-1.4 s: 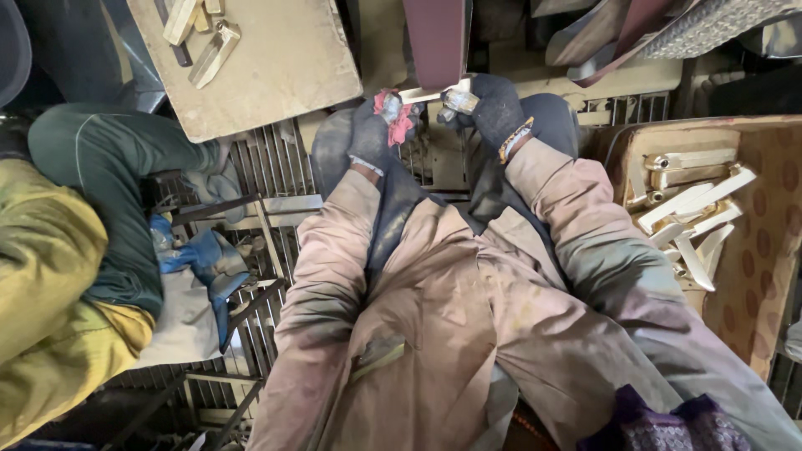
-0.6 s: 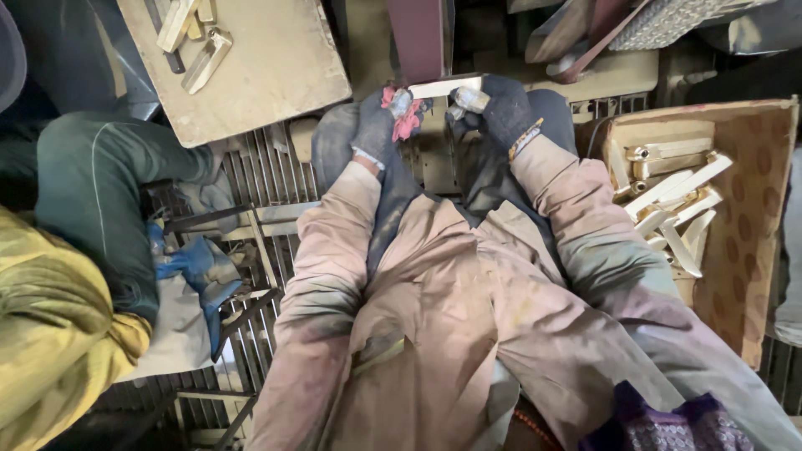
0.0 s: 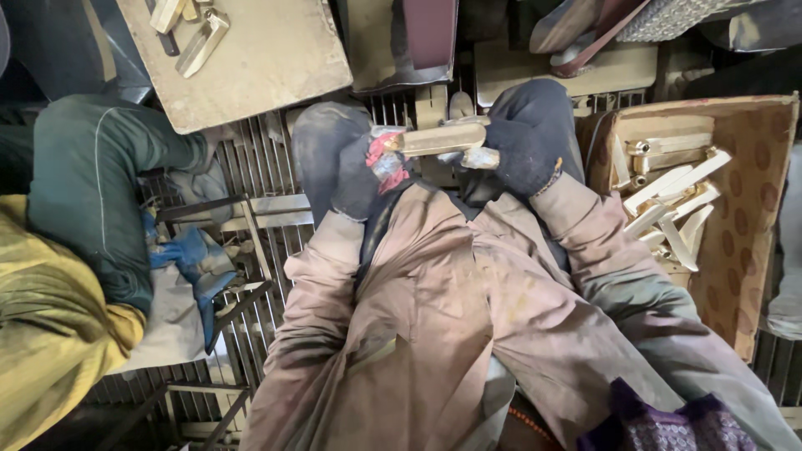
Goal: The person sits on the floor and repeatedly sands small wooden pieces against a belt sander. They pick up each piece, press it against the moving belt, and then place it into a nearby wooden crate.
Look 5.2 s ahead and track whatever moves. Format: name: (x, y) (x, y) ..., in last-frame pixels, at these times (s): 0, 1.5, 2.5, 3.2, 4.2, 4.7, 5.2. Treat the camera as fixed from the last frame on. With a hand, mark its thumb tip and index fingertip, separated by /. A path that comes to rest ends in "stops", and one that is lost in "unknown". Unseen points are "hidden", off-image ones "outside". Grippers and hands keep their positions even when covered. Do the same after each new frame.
brass lever handle: (436, 139) (406, 86) (415, 82) (419, 78) (421, 79) (445, 133) (448, 80)
pink rag: (386, 160) (376, 112) (380, 108) (383, 104) (390, 106) (395, 162) (400, 110)
left hand: (389, 150)/(398, 134) (372, 96)/(373, 87) (381, 96)/(380, 82) (385, 93)/(383, 79) (389, 88)/(390, 76) (394, 148)/(408, 133) (406, 100)/(410, 83)
right hand: (465, 150)/(460, 133) (426, 82)/(422, 85) (435, 84)/(433, 86) (439, 83)/(437, 85) (441, 80)/(440, 81) (483, 125)/(482, 121) (478, 88)/(475, 87)

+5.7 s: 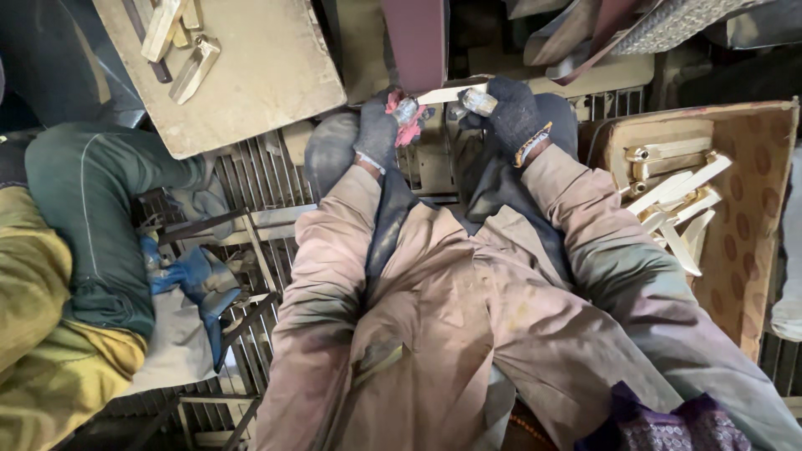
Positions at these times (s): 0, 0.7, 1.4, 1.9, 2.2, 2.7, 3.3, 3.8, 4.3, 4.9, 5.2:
brass lever handle: (444, 93) (442, 91) (435, 90) (433, 91) (432, 95) (432, 94) (443, 139) (460, 177) (453, 87) stops
pink rag: (405, 119) (403, 121) (395, 118) (394, 120) (397, 121) (393, 120) (396, 167) (406, 196) (409, 113) stops
left hand: (417, 103)/(412, 93) (414, 109)/(409, 99) (406, 104)/(401, 94) (405, 110)/(399, 95) (404, 105)/(400, 91) (400, 108)/(394, 94) (396, 162)/(405, 148) (419, 204)/(421, 172) (424, 102)/(416, 107) (418, 103)/(412, 98) (419, 100)/(418, 86)
right hand: (472, 94)/(468, 96) (466, 93)/(460, 87) (458, 89)/(452, 84) (454, 90)/(450, 82) (451, 92)/(447, 82) (451, 93)/(448, 80) (474, 148)/(468, 122) (487, 193)/(485, 156) (481, 91)/(475, 93) (476, 87)/(470, 87) (472, 84)/(466, 85)

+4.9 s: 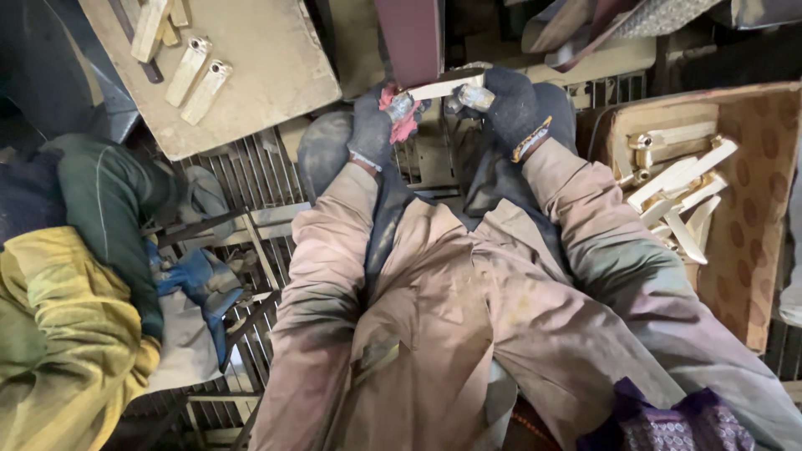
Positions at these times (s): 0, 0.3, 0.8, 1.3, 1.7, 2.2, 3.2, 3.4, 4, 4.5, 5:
brass lever handle: (441, 88) (443, 90) (437, 94) (440, 130) (459, 187) (454, 190) (415, 84) (412, 81) (407, 86) (401, 89) (398, 91)
pink rag: (400, 114) (404, 117) (398, 121) (394, 165) (404, 215) (397, 220) (377, 114) (371, 110) (368, 113) stops
left hand: (411, 106)/(405, 101) (412, 103)/(411, 88) (401, 103)/(398, 86) (395, 156)/(395, 154) (421, 222)/(420, 188) (411, 222)/(410, 188) (375, 93)/(379, 87) (367, 96)/(373, 84) (371, 104)/(370, 86) stops
right hand: (468, 91)/(463, 90) (465, 88)/(459, 88) (462, 93)/(456, 83) (470, 138)/(477, 121) (488, 202)/(471, 173) (488, 207)/(471, 169) (440, 86)/(435, 87) (434, 85)/(431, 84) (430, 93)/(426, 94) (424, 93)/(420, 92) (423, 93)/(422, 95)

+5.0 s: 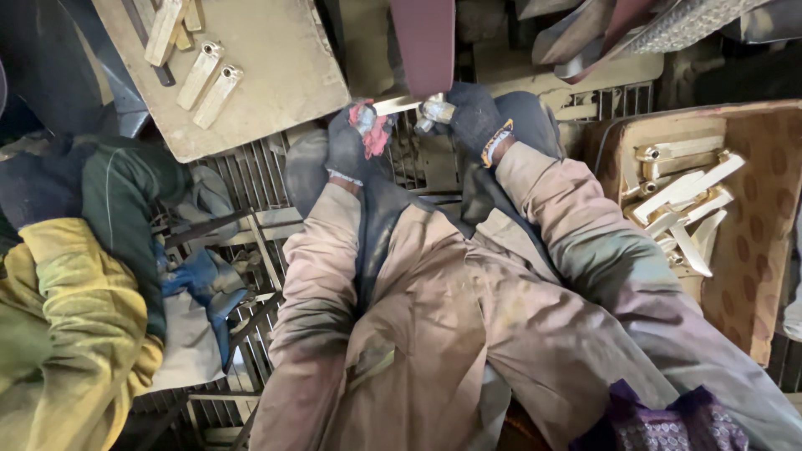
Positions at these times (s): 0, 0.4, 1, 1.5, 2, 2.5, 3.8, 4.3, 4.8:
brass lever handle: (402, 104) (425, 142) (460, 190) (468, 192) (468, 189) (569, 184) hidden hidden hidden
pink rag: (371, 130) (385, 187) (415, 234) (420, 233) (419, 232) (413, 226) (391, 213) (235, 162) (199, 124)
left hand: (372, 117)/(372, 100) (373, 167)/(391, 161) (417, 223)/(427, 205) (436, 238)/(433, 207) (435, 234)/(430, 204) (411, 215)/(420, 198) (390, 202)/(397, 183) (229, 150)/(219, 135) (199, 126)/(194, 119)
right hand: (427, 108)/(426, 109) (452, 146)/(446, 128) (485, 194)/(465, 167) (499, 192)/(479, 170) (499, 165)/(486, 153) (620, 163)/(609, 135) (496, 141)/(492, 116) (487, 126)/(489, 113) (477, 123)/(477, 110)

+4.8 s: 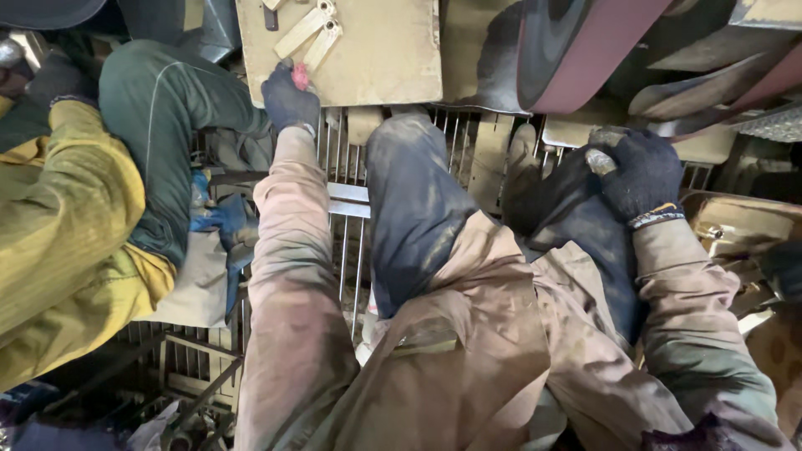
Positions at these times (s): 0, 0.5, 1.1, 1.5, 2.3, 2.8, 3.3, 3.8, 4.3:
brass lever handle: (321, 49) (321, 59) (333, 127) (425, 185) (530, 220) (529, 161) (531, 108) (527, 105) (519, 105)
pink rag: (301, 78) (318, 89) (319, 167) (372, 221) (468, 231) (474, 174) (477, 125) stops
left hand: (300, 79)/(297, 72) (320, 87)/(319, 85) (316, 156)/(321, 155) (369, 210)/(386, 197) (477, 234)/(485, 213) (476, 160)/(488, 150) (473, 105)/(481, 102) (484, 103)/(488, 100) (477, 99)/(482, 92)
right hand: (592, 157)/(594, 145) (592, 158)/(595, 147) (601, 166)/(606, 152) (572, 205)/(582, 180) (579, 232)/(568, 213) (569, 185)/(560, 171) (572, 123)/(559, 118) (563, 113)/(552, 109) (556, 110)/(547, 108)

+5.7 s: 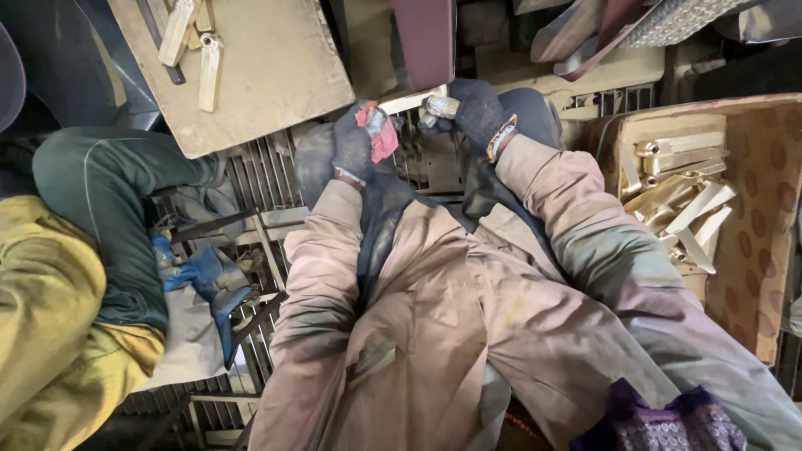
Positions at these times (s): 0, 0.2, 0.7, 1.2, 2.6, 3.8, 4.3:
brass lever handle: (409, 101) (409, 102) (411, 102) (448, 170) (431, 170) (405, 97) (414, 94)
pink rag: (377, 132) (377, 132) (381, 133) (407, 211) (389, 201) (384, 126) (384, 123)
left hand: (362, 109)/(376, 104) (362, 110)/(377, 115) (370, 113)/(381, 109) (412, 202)/(410, 182) (385, 190)/(388, 179) (369, 109)/(378, 101) (374, 107)/(376, 101)
right hand: (433, 99)/(428, 100) (434, 100)/(429, 102) (438, 102)/(432, 104) (479, 163)/(475, 145) (471, 190)/(456, 159) (431, 94)/(429, 101) (433, 98)/(435, 102)

